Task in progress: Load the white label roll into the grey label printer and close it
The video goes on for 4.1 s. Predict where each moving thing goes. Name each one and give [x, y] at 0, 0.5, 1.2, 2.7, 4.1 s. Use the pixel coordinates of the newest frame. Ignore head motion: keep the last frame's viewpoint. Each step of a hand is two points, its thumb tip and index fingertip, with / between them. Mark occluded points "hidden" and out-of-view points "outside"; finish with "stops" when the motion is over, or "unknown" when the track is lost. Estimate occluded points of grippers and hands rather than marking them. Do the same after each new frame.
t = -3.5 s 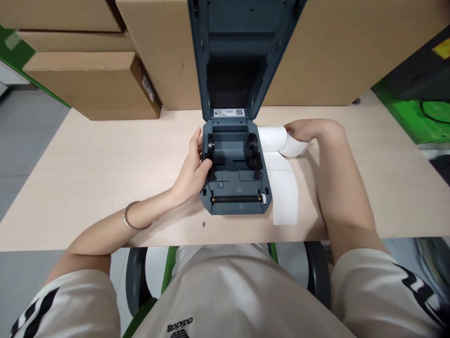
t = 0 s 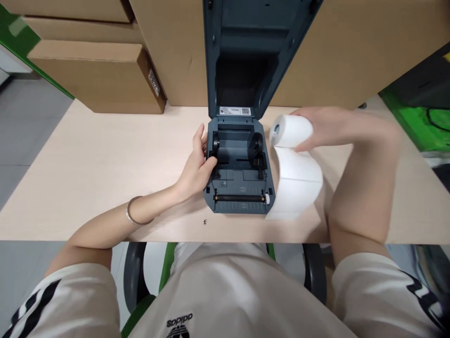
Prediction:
grey label printer lid: [252, 47] [252, 47] [252, 47] [266, 121] [243, 159]
large white label roll: [291, 131] [257, 138] [236, 146] [236, 158] [236, 158]
left hand: [214, 162]/[202, 122] [213, 161]/[203, 122] [215, 160]/[205, 123] [191, 142]/[201, 128] [207, 148]/[211, 127]
right hand: [287, 149]/[284, 135] [253, 162]/[245, 121] [229, 160]/[222, 138] [293, 70]/[256, 80] [271, 157]/[254, 101]

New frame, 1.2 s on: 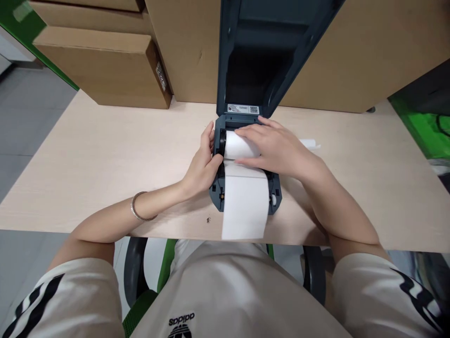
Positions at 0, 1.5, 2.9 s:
grey label printer lid: [267, 47] [278, 120] [251, 158]
large white label roll: [243, 145] [243, 157] [243, 157]
left hand: [220, 158]/[213, 119] [198, 138]/[208, 124] [214, 145]/[219, 124]
right hand: [236, 159]/[229, 136] [311, 67]/[268, 78] [279, 158]/[264, 100]

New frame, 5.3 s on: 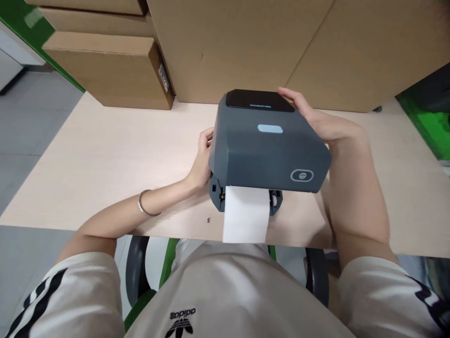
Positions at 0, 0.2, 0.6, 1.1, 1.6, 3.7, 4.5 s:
grey label printer lid: [266, 139] [276, 122] [288, 49] [270, 46] stops
large white label roll: [244, 157] [244, 157] [244, 157] [244, 157] [245, 146] [285, 131] [285, 131]
small white paper roll: [301, 143] [301, 143] [301, 143] [301, 143] [301, 143] [326, 125] [243, 159]
right hand: [273, 129]/[274, 90] [288, 124]/[268, 97] [272, 102]/[284, 114] [271, 95]/[282, 115] [239, 160]/[235, 136] [310, 132]/[328, 129] [242, 157]/[239, 159]

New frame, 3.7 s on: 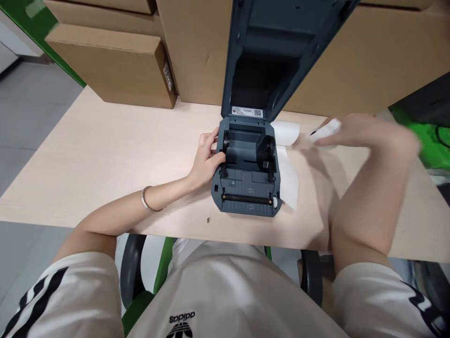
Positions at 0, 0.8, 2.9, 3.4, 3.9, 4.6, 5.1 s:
grey label printer lid: [278, 49] [278, 49] [278, 49] [281, 44] [297, 42] [258, 156] [255, 162]
small white paper roll: [326, 131] [244, 160] stops
left hand: [221, 158]/[223, 126] [221, 158]/[223, 126] [230, 159]/[222, 126] [232, 158]/[222, 126] [227, 147]/[213, 119] [226, 134]/[226, 112] unknown
right hand: [310, 137]/[326, 135] [244, 158]/[240, 160] [262, 227]/[255, 230] [302, 84]/[314, 49] [282, 93]/[274, 70] [263, 150]/[250, 112] [282, 223]/[289, 218]

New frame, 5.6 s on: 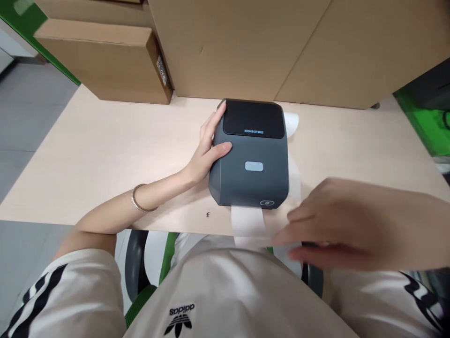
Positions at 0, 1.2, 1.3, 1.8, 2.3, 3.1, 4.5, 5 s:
grey label printer lid: [250, 155] [284, 71] [290, 46] [270, 34] stops
small white paper roll: [243, 156] [243, 156] [243, 156] [243, 156] [241, 155] [285, 126] [307, 135] [306, 140]
left hand: [226, 146]/[227, 105] [218, 153]/[209, 118] [225, 157]/[212, 118] [229, 155]/[217, 121] [224, 152]/[219, 119] [223, 152]/[219, 120] stops
right hand: [273, 222]/[300, 232] [281, 131]/[277, 133] [286, 111]/[276, 113] [260, 113]/[251, 113] [246, 155]/[238, 150] [276, 139]/[266, 129] [301, 143]/[297, 134] [282, 138]/[278, 112]

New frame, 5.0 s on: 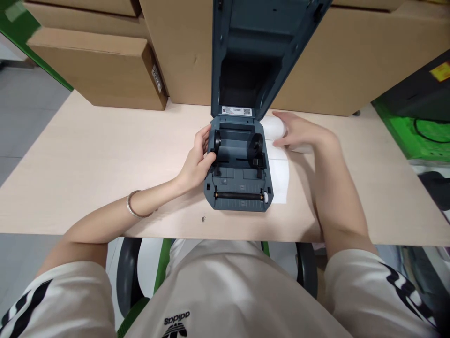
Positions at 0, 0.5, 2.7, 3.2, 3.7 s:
grey label printer lid: [259, 47] [259, 47] [259, 52] [266, 119] [242, 159]
large white label roll: [274, 128] hidden [237, 150] [237, 150] hidden
left hand: [215, 156]/[211, 126] [216, 155]/[212, 126] [202, 144]/[206, 123] [190, 133]/[201, 116] [213, 148]/[207, 114]

